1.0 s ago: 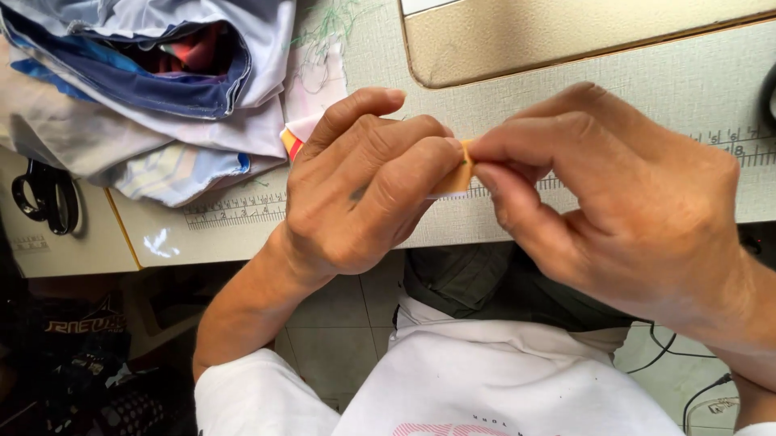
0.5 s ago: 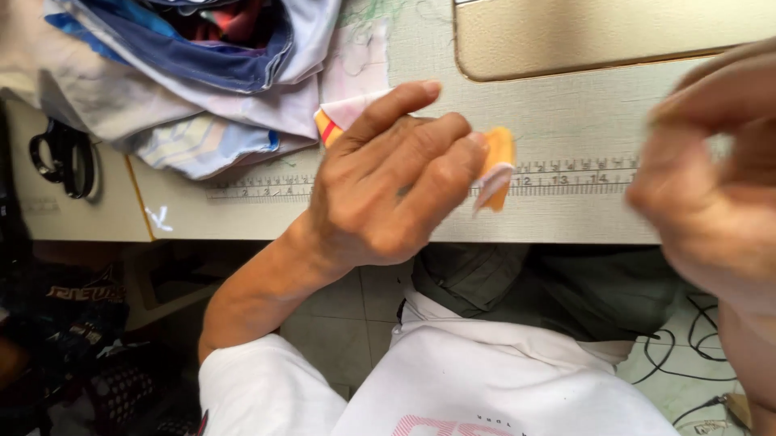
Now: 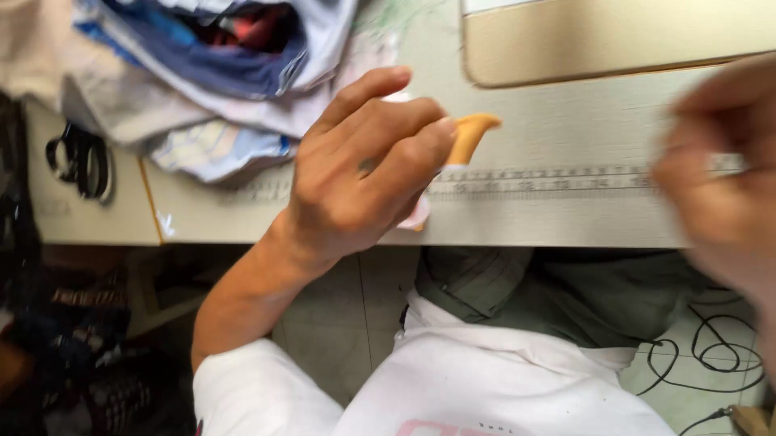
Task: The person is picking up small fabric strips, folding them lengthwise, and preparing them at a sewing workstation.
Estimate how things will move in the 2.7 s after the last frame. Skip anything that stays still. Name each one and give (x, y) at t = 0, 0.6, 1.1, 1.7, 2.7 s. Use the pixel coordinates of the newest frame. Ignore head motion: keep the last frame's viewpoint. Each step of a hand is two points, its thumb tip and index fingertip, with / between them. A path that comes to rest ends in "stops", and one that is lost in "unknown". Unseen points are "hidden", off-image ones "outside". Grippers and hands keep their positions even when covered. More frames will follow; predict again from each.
orange and white fabric strip: (463, 137) (476, 133) (477, 114) (471, 125) (560, 140)
left hand: (440, 167)/(445, 132) (508, 142)/(520, 126) (512, 112)/(506, 118) (513, 117)/(528, 117) (522, 133)/(536, 123)
right hand: (691, 132)/(691, 106) (563, 139)/(542, 145) (600, 117)/(608, 102) (557, 108)/(564, 105) (565, 180)/(575, 165)

